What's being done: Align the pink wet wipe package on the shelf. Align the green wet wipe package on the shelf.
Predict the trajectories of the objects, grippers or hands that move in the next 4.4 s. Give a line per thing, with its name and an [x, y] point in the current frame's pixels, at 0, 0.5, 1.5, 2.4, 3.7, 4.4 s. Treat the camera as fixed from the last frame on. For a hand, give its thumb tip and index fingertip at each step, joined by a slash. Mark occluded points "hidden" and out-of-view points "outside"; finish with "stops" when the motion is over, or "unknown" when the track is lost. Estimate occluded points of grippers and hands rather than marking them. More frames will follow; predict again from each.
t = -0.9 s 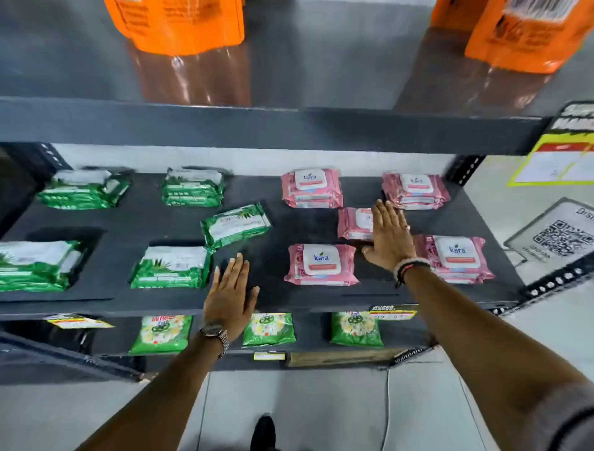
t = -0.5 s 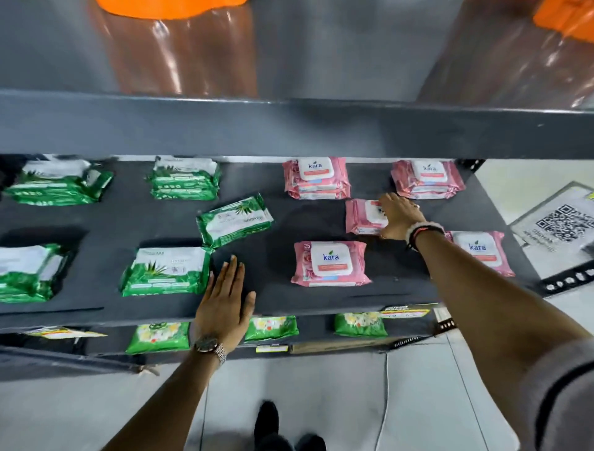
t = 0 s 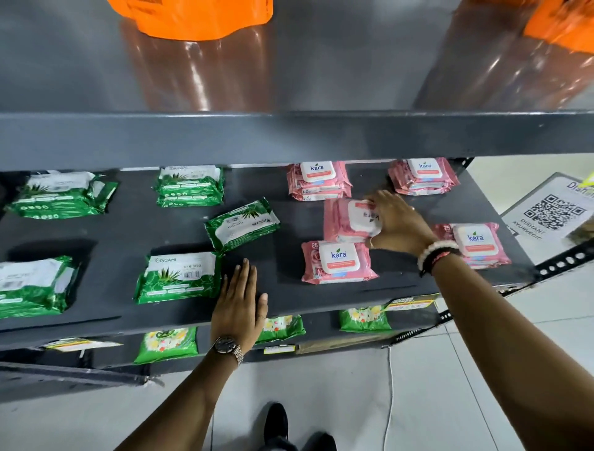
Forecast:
pink Kara wet wipe package: [357, 219] [338, 251] [343, 255] [338, 252] stops
green aloe wet wipe package: [242, 224] [242, 224] [242, 224] [242, 224] [239, 226] [167, 270]
left hand: [262, 293]/[252, 272] [262, 294]/[256, 273] [262, 294]/[255, 271] [261, 293]/[256, 271] [118, 305]/[110, 282] [120, 311]/[119, 285]
right hand: [367, 245]/[367, 203] [351, 275]/[342, 226] [368, 244]/[336, 207] [340, 272]/[338, 229] [241, 249]/[233, 209] [159, 293]/[164, 247]

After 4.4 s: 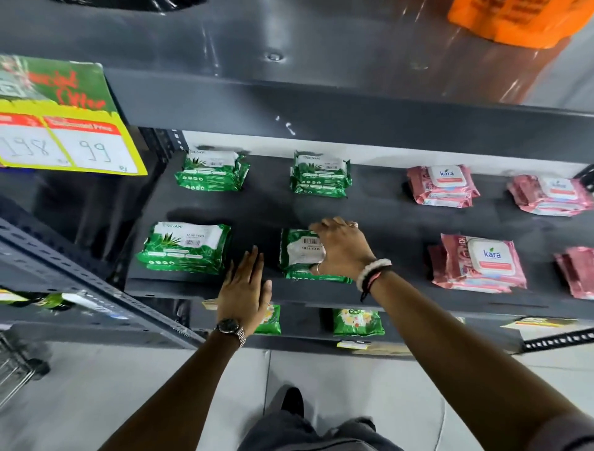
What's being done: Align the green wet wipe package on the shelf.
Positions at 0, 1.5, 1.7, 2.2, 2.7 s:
left hand: [266, 281]/[260, 258] [266, 281]/[259, 259] [266, 281]/[260, 259] [266, 280]/[260, 260] [338, 234]/[327, 208]
right hand: [311, 271]/[312, 230] [333, 263]/[305, 231] [315, 271]/[320, 228] [310, 274]/[322, 229] [450, 222]/[473, 203]

